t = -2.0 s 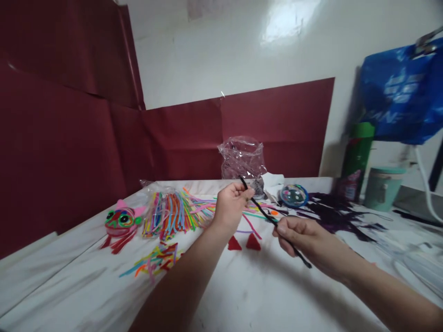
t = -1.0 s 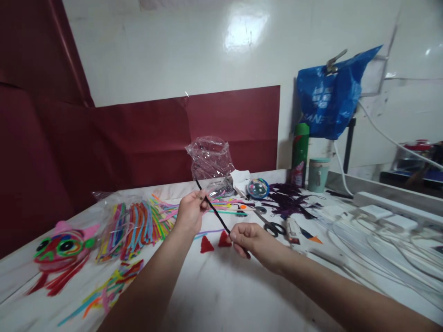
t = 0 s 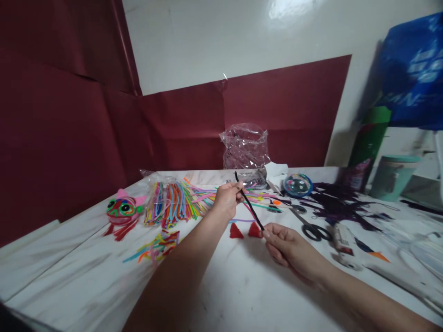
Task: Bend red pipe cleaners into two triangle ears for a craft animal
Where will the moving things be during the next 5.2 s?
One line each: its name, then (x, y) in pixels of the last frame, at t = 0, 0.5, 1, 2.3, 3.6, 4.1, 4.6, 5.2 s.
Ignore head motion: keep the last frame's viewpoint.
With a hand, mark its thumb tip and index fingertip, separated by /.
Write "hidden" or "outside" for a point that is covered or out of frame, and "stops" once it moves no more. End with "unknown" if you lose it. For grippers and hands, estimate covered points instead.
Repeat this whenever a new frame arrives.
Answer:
black pipe cleaner: (252, 210) (249, 210) (249, 215) (256, 205) (249, 206) (265, 183) (254, 198) (254, 198)
left hand: (245, 180)/(241, 189) (241, 179)/(237, 187) (240, 179)/(236, 186) (239, 183)/(241, 187) (249, 195)/(244, 201) (190, 162)/(190, 162) (151, 200)/(151, 203) (161, 216)/(163, 216)
right hand: (262, 229)/(264, 240) (258, 235)/(267, 252) (255, 240)/(264, 258) (257, 235)/(267, 253) (262, 228)/(274, 242) (278, 204)/(280, 211) (276, 189)/(277, 192) (218, 272)/(219, 278)

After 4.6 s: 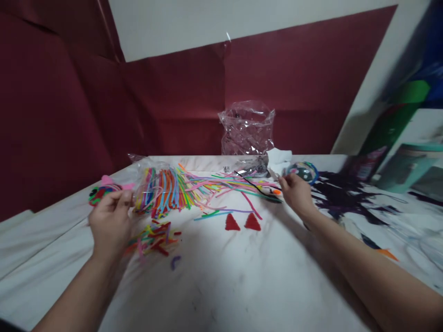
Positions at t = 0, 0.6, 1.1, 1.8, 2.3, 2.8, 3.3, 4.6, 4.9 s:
left hand: (131, 191)/(132, 194) (149, 207)/(151, 207) (154, 212)/(160, 206) (166, 219)/(164, 206) (165, 221)/(161, 211) (160, 218)/(158, 220) (165, 218)/(166, 222) (162, 219)/(168, 219) (164, 219)/(170, 221)
right hand: (279, 178)/(279, 182) (211, 272)/(211, 277) (213, 261)/(211, 264) stops

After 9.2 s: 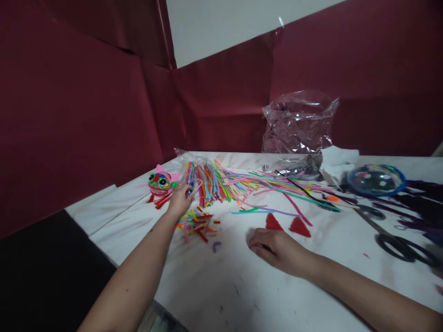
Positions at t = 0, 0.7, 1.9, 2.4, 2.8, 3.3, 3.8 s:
left hand: (191, 195)/(192, 191) (190, 195)/(191, 195) (192, 196)/(194, 199) (165, 183)/(167, 181) unknown

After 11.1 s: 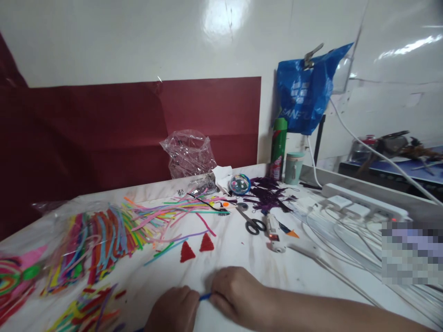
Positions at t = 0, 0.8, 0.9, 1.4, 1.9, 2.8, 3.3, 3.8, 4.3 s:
blue pipe cleaner: (204, 297) outside outside outside outside (189, 251) (237, 292) stops
red pipe cleaner triangle: (207, 243) (207, 243) (207, 243) (207, 243) (207, 243) (207, 243) (207, 243) (214, 246) (216, 246)
left hand: (192, 298)/(196, 311) (186, 300)/(192, 316) (184, 300)/(192, 313) (182, 302)/(192, 314) (177, 304)/(190, 312) (165, 265)/(167, 275) (185, 285)/(188, 284) (191, 291)/(196, 270) (188, 286)/(190, 297)
right hand: (213, 298)/(215, 303) (215, 285)/(218, 296) (215, 284)/(218, 294) (216, 278)/(212, 284) (221, 265)/(220, 276) (246, 219)/(247, 224) (229, 244)/(223, 241) (221, 258)/(214, 254) (227, 245)/(223, 249)

